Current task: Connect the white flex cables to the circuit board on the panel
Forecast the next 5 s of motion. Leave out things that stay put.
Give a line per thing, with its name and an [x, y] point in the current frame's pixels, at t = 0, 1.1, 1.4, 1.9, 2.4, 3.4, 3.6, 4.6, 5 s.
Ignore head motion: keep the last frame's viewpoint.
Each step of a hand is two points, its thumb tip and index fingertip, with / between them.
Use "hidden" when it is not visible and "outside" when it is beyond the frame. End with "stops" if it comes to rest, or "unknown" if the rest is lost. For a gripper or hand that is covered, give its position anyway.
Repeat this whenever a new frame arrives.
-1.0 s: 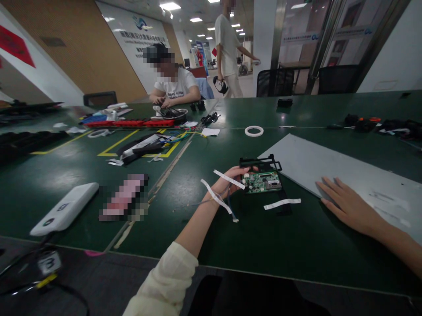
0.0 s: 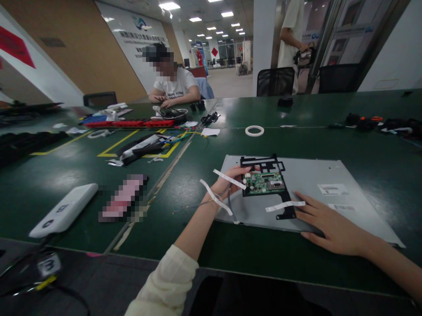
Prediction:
grey metal display panel: [303, 197] [292, 200] stops
green circuit board on black bracket: [265, 182] [269, 189] [274, 191] [282, 189] [281, 191] [279, 188] stops
short white flex cable strip: [285, 205] [290, 216] [296, 215] [305, 213] [301, 215] [297, 209] stops
white flex cable strip: [229, 179] [235, 184] [238, 184] [235, 183] [234, 183] [242, 189] [244, 189] [247, 196] [246, 197]
white flex cable strip: [216, 197] [220, 200] [225, 200] [227, 193] [231, 195] [235, 196] [236, 197] [236, 202] [235, 203]
left hand: [251, 170]/[259, 168] [258, 177]/[266, 175] [258, 178]/[264, 178] [256, 176]/[266, 180] [254, 173]/[260, 179] [264, 181]/[266, 167] [265, 182]/[266, 168] [266, 201]/[271, 171] [266, 202]/[270, 172]
right hand: [306, 237]/[289, 214] [293, 177]/[288, 166] [287, 180]/[285, 165] [295, 177]/[294, 164] [295, 180]/[293, 167] [291, 179]/[290, 166] [290, 180]/[289, 168] [303, 180]/[301, 179] [310, 209]/[303, 208]

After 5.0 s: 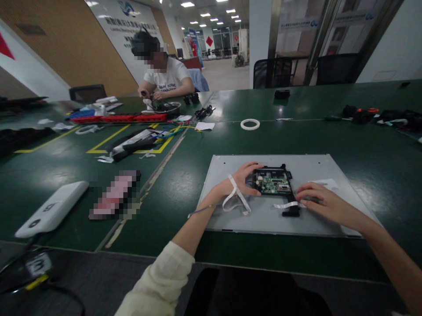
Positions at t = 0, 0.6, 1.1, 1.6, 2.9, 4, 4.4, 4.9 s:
short white flex cable strip: [291, 205] [294, 203] [298, 200] [296, 199] [298, 200] [301, 200] stops
white flex cable strip: [239, 193] [239, 193] [240, 193] [234, 186] [265, 206] [269, 202] [271, 204] [309, 161]
white flex cable strip: [228, 199] [228, 199] [229, 199] [222, 190] [257, 221] [261, 216] [261, 218] [261, 220]
left hand: [259, 197]/[263, 167] [259, 197]/[263, 167] [259, 196]/[264, 168] [255, 176]/[261, 164] [284, 179]/[294, 193] [287, 177]/[299, 197] [291, 185]/[297, 197] [294, 192]/[295, 196]
right hand: [303, 204]/[296, 202] [303, 201]/[303, 204] [307, 199]/[308, 201] [304, 197]/[304, 199] [306, 199]/[305, 200] [313, 197]/[311, 192] [299, 214]/[290, 201] [339, 184]/[336, 176]

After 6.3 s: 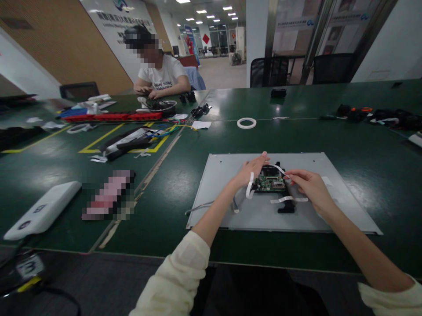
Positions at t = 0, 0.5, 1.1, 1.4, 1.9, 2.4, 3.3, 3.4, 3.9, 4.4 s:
white flex cable strip: [251, 183] [252, 184] [253, 184] [249, 181] [250, 180] [242, 179] [264, 176] [281, 172] [275, 177] [222, 160]
right hand: [290, 176]/[285, 173] [289, 178]/[288, 174] [291, 181]/[291, 177] [295, 180]/[290, 178] [298, 180]/[292, 182] [260, 201]/[257, 176] [271, 188]/[269, 190] [275, 185]/[274, 188] [274, 188]/[274, 192] [277, 188]/[271, 184]

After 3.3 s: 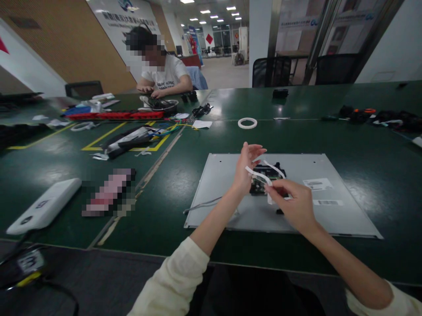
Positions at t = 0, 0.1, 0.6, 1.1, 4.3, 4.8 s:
white flex cable strip: [262, 177] [279, 173] [273, 178] [221, 160] [153, 157] [156, 155]
left hand: [246, 143]/[260, 149] [244, 144]/[252, 146] [270, 166]/[273, 172] [216, 153]/[220, 156] [147, 151]/[145, 153] [140, 152]/[143, 149]
right hand: [269, 189]/[267, 191] [273, 186]/[272, 189] [272, 189]/[272, 193] [275, 190]/[269, 185] [299, 175]/[294, 171] [300, 174]/[294, 171]

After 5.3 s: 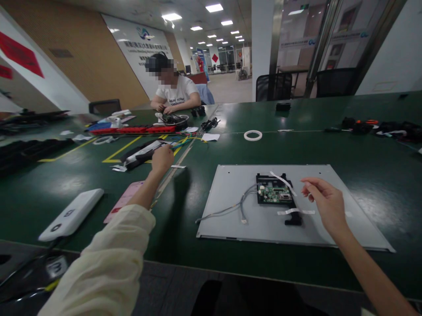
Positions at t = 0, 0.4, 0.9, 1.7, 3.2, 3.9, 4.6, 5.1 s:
white flex cable strip: [284, 182] [284, 182] [281, 172] [283, 178] hidden hidden hidden hidden
white tape roll: [253, 135] [253, 135] [255, 130] [272, 164] [284, 172] [285, 172] [278, 178] [279, 176]
left hand: [173, 151]/[174, 147] [239, 143]/[242, 136] [256, 139]/[255, 138] [269, 169]/[269, 166] [267, 182]/[267, 184] [273, 185]/[271, 182] [262, 177]/[263, 180] [250, 168]/[250, 172]
right hand: [307, 185]/[302, 181] [295, 190]/[290, 187] [292, 187]/[286, 182] [291, 186]/[296, 164] [279, 188]/[279, 185] [280, 188]/[281, 185] [285, 185]/[280, 184] [285, 181]/[283, 180]

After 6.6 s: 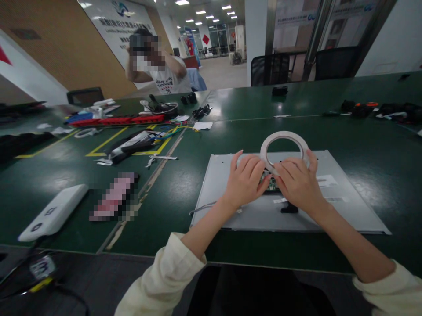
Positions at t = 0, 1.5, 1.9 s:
white tape roll: [285, 154] [279, 157] [276, 158]
left hand: [269, 177]/[267, 167] [270, 176]/[272, 185] [271, 172]/[274, 181]

